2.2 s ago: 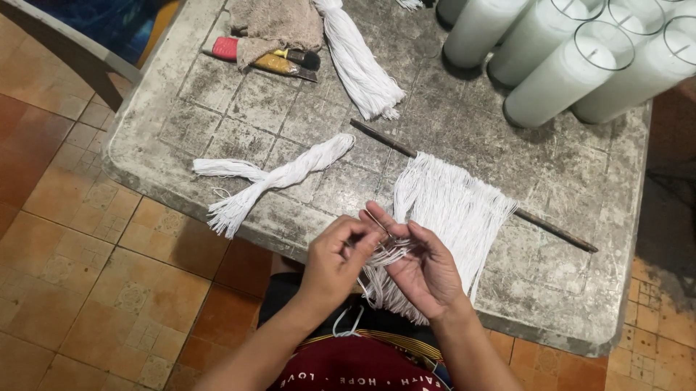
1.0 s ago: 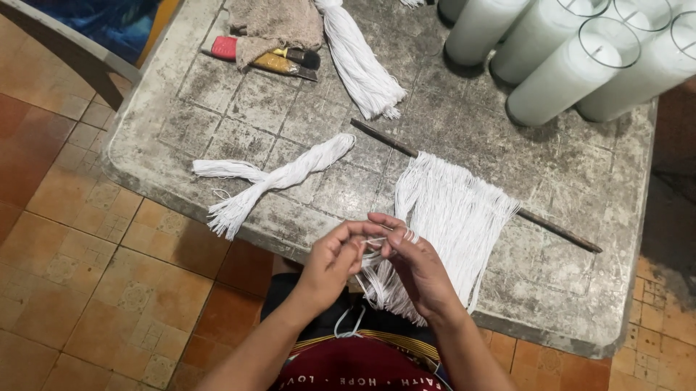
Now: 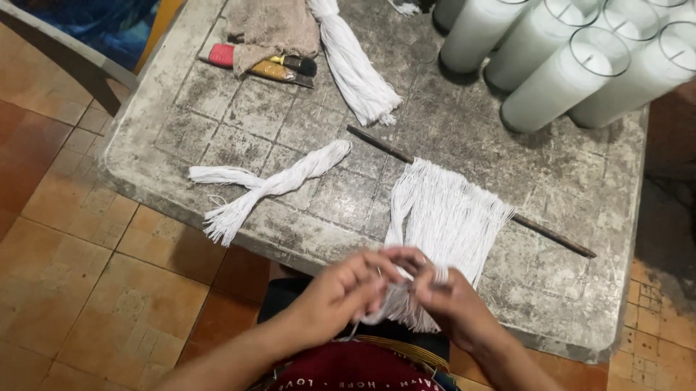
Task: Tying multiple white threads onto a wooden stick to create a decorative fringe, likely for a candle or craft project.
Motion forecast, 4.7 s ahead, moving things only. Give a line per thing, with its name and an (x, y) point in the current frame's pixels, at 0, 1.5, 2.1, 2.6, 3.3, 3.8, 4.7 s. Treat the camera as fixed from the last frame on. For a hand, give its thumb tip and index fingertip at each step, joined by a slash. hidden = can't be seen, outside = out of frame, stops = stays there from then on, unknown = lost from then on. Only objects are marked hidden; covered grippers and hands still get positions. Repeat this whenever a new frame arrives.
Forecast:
twisted bundle of white threads: (272, 185) (272, 185) (285, 181) (284, 179) (282, 178) (248, 163) (248, 163)
small bunch of looped white threads: (407, 279) (410, 230) (410, 187) (393, 178) (429, 180) (451, 240) (402, 237)
single white thread: hidden hidden hidden hidden (380, 176) (358, 188) (322, 208)
left hand: (382, 284)/(389, 286) (358, 230)/(373, 231) (332, 185)/(336, 177) (333, 186)/(337, 178) (328, 181)/(333, 172) (372, 198)/(389, 168) (304, 212)/(301, 206)
right hand: (407, 295)/(418, 303) (444, 223)/(435, 198) (385, 185)/(383, 173) (354, 182)/(363, 180) (400, 178)/(402, 181) (411, 248)/(416, 237) (337, 229)/(343, 214)

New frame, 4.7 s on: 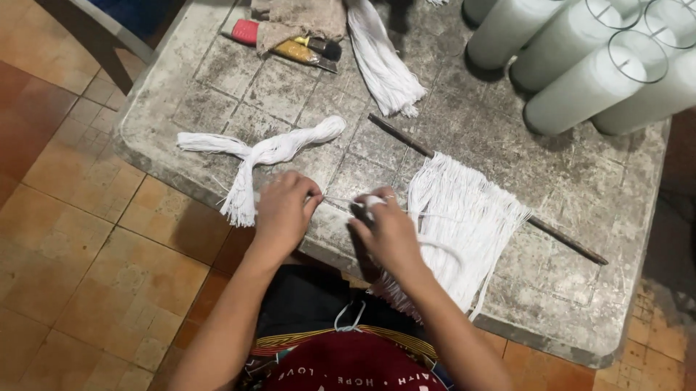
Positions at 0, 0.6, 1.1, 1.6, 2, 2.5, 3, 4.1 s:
small bunch of looped white threads: (419, 237) (416, 240) (427, 245) (431, 247) (427, 253) (430, 255) (472, 242) (410, 232)
single white thread: (339, 202) (358, 219) (374, 236) (379, 251) (376, 245) (373, 248) (409, 231) (352, 247)
left hand: (320, 205)/(318, 199) (356, 224)/(353, 219) (374, 245)/(374, 243) (376, 253)/(378, 251) (374, 256)/(372, 253) (372, 254)/(370, 247) (317, 226)/(322, 216) (338, 228)/(339, 224)
right hand: (353, 225)/(360, 210) (352, 233)/(352, 234) (374, 240)/(373, 233) (384, 233)/(382, 238) (379, 229)/(377, 232) (381, 232)/(385, 226) (527, 219)/(531, 222) (376, 256)/(382, 226)

